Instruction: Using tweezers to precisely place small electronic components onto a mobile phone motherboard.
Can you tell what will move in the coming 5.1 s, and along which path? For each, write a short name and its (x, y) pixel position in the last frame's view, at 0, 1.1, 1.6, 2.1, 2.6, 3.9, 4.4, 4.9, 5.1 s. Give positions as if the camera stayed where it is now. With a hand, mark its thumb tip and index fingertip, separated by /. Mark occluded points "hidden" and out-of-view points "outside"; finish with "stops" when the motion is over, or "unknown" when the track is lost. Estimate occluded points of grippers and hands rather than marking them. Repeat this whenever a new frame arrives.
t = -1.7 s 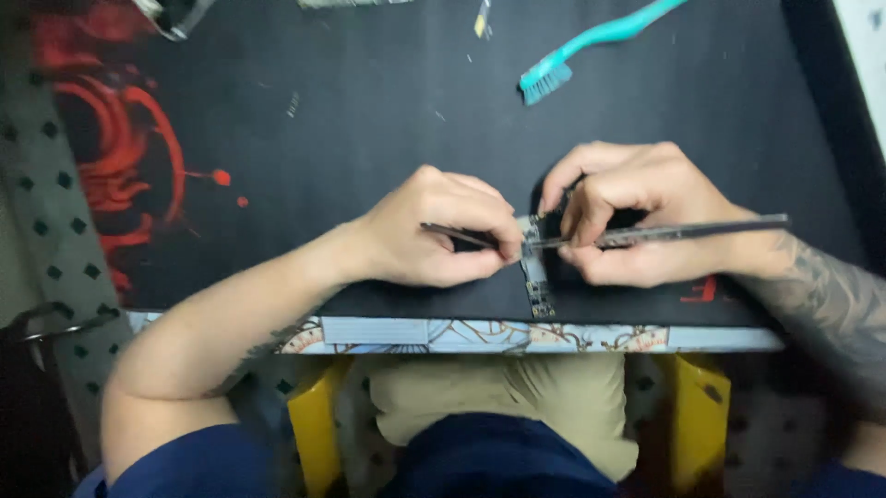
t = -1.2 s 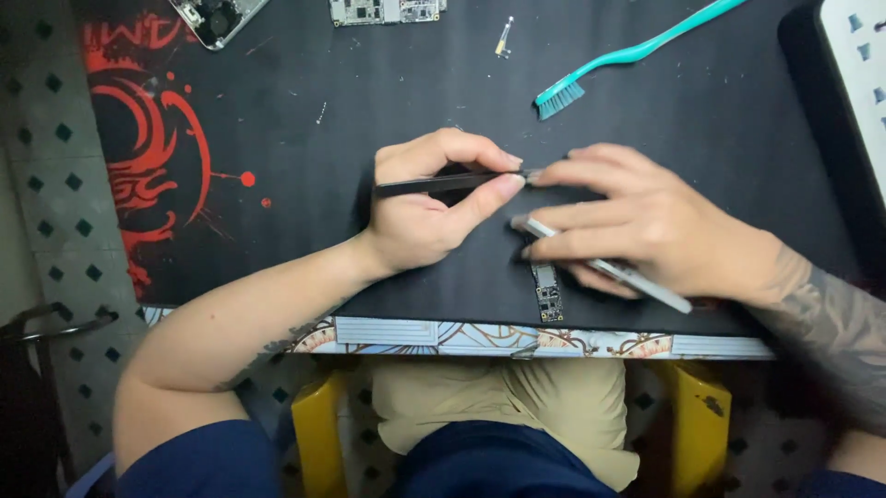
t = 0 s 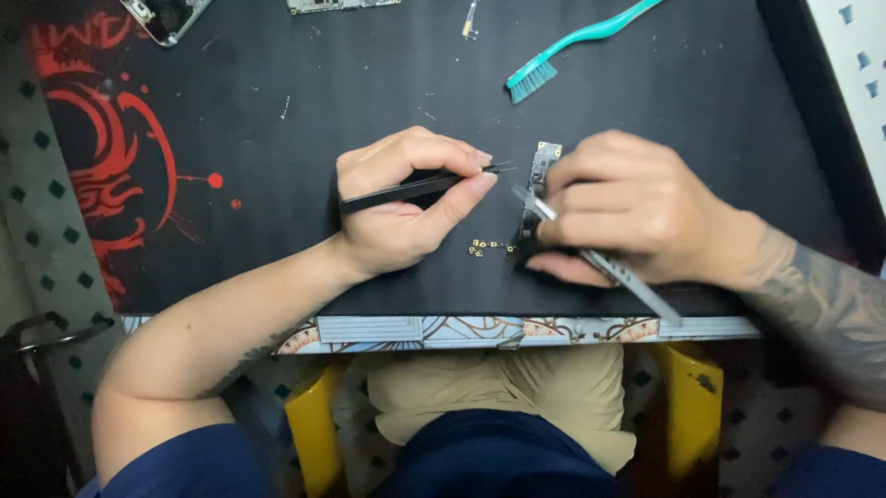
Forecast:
black tweezers: (419, 188) (471, 233) stops
silver tweezers with holes: (598, 259) (668, 207) (664, 205) (661, 211) (657, 218) (660, 213) stops
left hand: (486, 172)/(474, 171) (516, 231)/(523, 233) stops
right hand: (526, 261)/(548, 234) (568, 225)/(608, 227) (557, 227)/(597, 232) (560, 224)/(599, 230) (558, 228)/(597, 235) (564, 221)/(607, 230) (564, 221)/(612, 230) (560, 225)/(605, 235) (568, 223)/(610, 232)

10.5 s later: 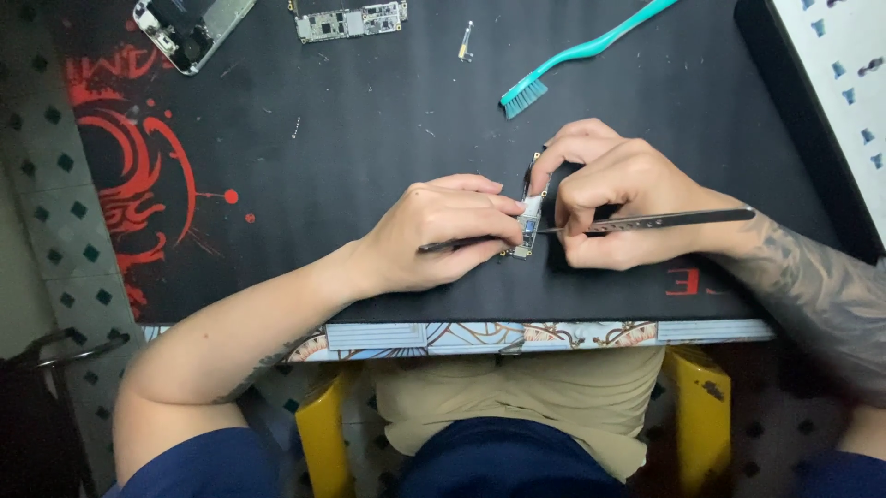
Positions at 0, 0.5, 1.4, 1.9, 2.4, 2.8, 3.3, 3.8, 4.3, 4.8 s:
silver tweezers with holes: (647, 223) (653, 211) (654, 210) (648, 219) (654, 210) (653, 213) (656, 207) (651, 217) (652, 216) (655, 209)

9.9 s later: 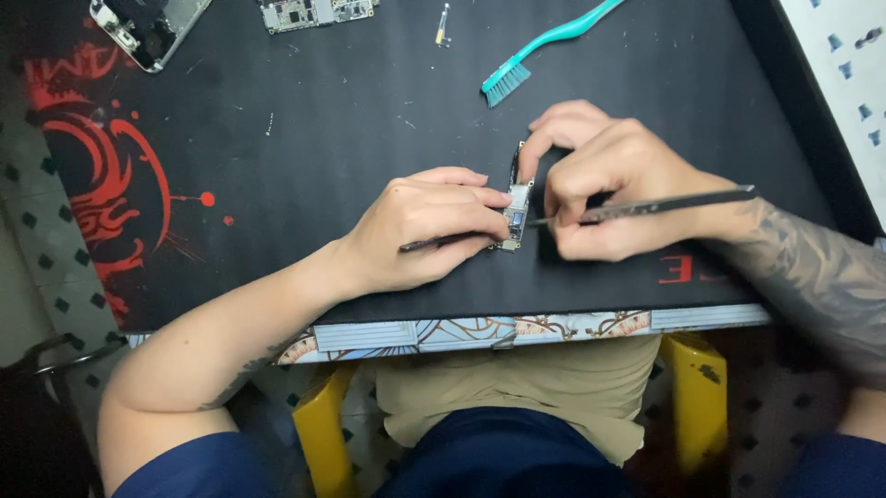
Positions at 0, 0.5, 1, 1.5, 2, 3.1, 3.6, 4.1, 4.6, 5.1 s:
narrow phone motherboard: (519, 198) (520, 198) (513, 199) (514, 198) (515, 197) (493, 219) (499, 219) (497, 217) (517, 212) (520, 207)
black tweezers: (451, 239) (453, 239) (446, 229) (445, 233) (446, 235) (432, 220) (428, 236) (438, 226) (443, 250) (449, 250)
silver tweezers with holes: (644, 208) (647, 200) (625, 200) (630, 212) (661, 173) (607, 201) (638, 195) (624, 196) (633, 190) (648, 200)
left hand: (494, 231)/(501, 237) (495, 232)/(503, 236) (489, 225)/(497, 225) (484, 223)/(495, 229) (484, 225)/(492, 229) (482, 199)/(487, 196) (484, 219)/(490, 220) (490, 219)/(499, 200) (491, 231)/(505, 230) (485, 229)/(510, 230)
right hand: (547, 214)/(601, 221) (548, 213)/(596, 220) (526, 187)/(545, 181) (530, 225)/(570, 232) (540, 186)/(571, 188) (521, 186)/(536, 183) (537, 170)/(552, 174) (535, 185)/(547, 177) (541, 187)/(557, 186) (552, 220)/(584, 224)

